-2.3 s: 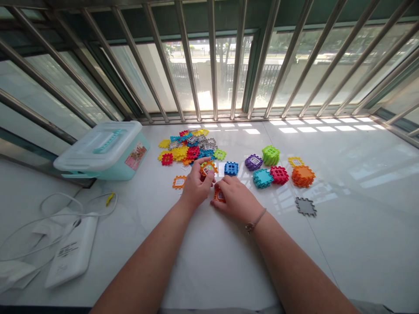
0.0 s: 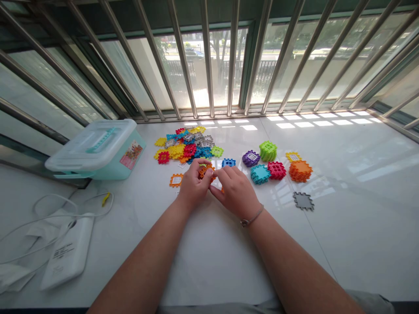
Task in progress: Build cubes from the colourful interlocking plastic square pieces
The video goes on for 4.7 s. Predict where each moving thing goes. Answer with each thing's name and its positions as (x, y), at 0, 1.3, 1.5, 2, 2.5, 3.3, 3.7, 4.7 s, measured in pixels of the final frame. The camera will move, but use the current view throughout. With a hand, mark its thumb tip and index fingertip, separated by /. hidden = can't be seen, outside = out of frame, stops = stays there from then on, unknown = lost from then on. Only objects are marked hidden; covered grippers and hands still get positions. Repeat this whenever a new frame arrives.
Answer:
left hand: (212, 170)/(209, 165) (215, 171)/(213, 167) (216, 171)/(214, 167) (219, 175)/(216, 167) (217, 173)/(215, 169) (217, 173)/(215, 169) (214, 175)/(215, 171) (213, 177)/(216, 173)
right hand: (210, 185)/(214, 181) (218, 175)/(217, 169) (218, 173)/(220, 168) (221, 172)/(223, 176) (220, 172)/(224, 174) (222, 171)/(223, 172) (217, 175)/(220, 176) (214, 178)/(220, 183)

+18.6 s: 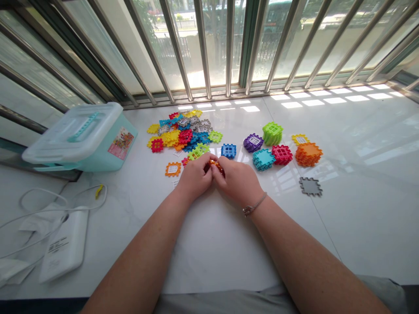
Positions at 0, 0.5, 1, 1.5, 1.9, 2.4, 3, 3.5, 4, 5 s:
orange interlocking square pieces: (216, 164) (216, 164) (216, 164) (216, 164) (215, 164) (215, 164) (215, 164) (215, 163) (206, 158) (207, 160)
left hand: (212, 167)/(218, 164) (212, 168)/(218, 163) (212, 168)/(218, 163) (212, 167)/(218, 164) (212, 168)/(217, 164) (211, 168)/(218, 164) (212, 168)/(217, 164) (211, 167)/(217, 162) (203, 157)/(205, 152) (204, 158)/(206, 153)

